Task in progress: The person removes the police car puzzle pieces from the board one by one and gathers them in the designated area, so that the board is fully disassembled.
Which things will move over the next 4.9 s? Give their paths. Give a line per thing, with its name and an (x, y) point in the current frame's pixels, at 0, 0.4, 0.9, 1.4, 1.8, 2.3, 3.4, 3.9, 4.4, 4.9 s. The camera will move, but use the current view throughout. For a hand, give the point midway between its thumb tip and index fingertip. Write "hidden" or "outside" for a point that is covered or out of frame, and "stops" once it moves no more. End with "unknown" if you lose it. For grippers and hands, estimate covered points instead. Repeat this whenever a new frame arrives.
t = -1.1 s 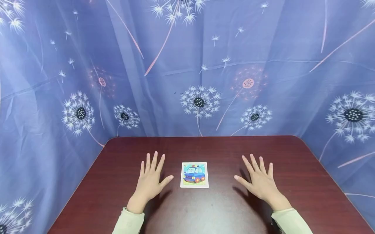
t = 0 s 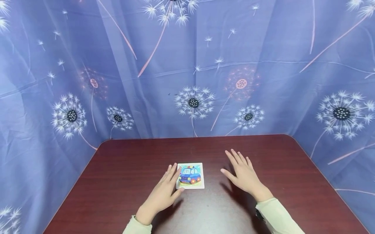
light blue corner puzzle piece: (183, 168) (183, 168) (183, 168) (183, 168) (182, 168) (182, 168) (182, 168) (183, 166) (196, 161) (208, 159)
left hand: (184, 178) (192, 184) (195, 188) (195, 191) stops
right hand: (226, 160) (216, 158) (202, 158) (190, 162) (185, 167) (185, 169) (185, 168) (186, 165) (198, 160) (212, 158)

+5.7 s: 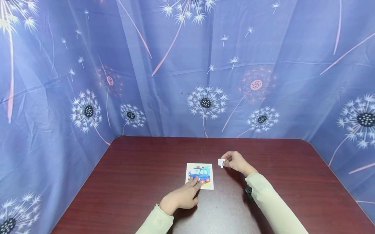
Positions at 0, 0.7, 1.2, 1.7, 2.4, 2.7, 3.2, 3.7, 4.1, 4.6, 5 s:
puzzle piece with police siren: (199, 168) (199, 168) (199, 168) (199, 168) (198, 167) (198, 167) (199, 167) (199, 166) (199, 166) (203, 161) (211, 160)
right hand: (225, 163) (224, 163) (215, 160) (199, 166) (198, 171) (198, 171) (199, 170) (200, 168) (201, 166) (206, 161) (214, 159)

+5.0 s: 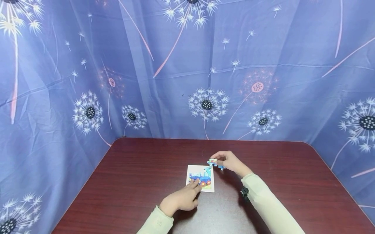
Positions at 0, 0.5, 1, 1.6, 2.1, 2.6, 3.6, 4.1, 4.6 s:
puzzle piece with police siren: (212, 162) (226, 161) (234, 164) stops
right hand: (215, 161) (229, 161) (238, 163) (237, 164) (238, 164) (236, 163) (214, 165) (208, 171) (207, 176)

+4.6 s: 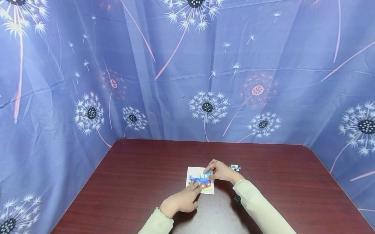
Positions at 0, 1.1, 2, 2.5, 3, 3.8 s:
turquoise corner puzzle piece: (209, 173) (208, 172) (213, 166) (225, 162) (240, 163) (248, 167)
right hand: (207, 178) (208, 173) (215, 165) (226, 161) (242, 161) (250, 166)

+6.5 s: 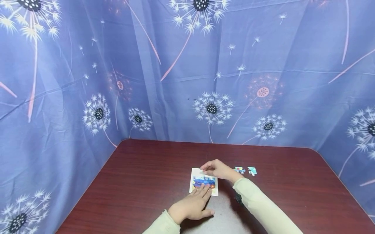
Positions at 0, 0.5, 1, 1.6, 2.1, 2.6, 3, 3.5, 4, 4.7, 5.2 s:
puzzle piece with blue car hood: (196, 181) (197, 180) (196, 179) (197, 179) (196, 178) (199, 174) (207, 172) (220, 171) (227, 177) (227, 179) (227, 180)
right hand: (204, 172) (199, 176) (198, 178) (199, 179) (199, 178) (200, 173) (208, 168) (221, 168) (230, 175) stops

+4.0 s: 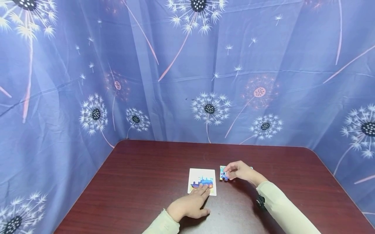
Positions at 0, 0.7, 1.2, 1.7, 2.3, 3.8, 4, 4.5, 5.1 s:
puzzle piece with blue car windshield: (203, 181) (203, 181) (203, 181) (203, 181) (202, 180) (203, 181) (204, 180) (211, 177) (228, 175)
right hand: (227, 175) (228, 178) (227, 177) (221, 173) (204, 177) (205, 177) (207, 174) (215, 170) (231, 170)

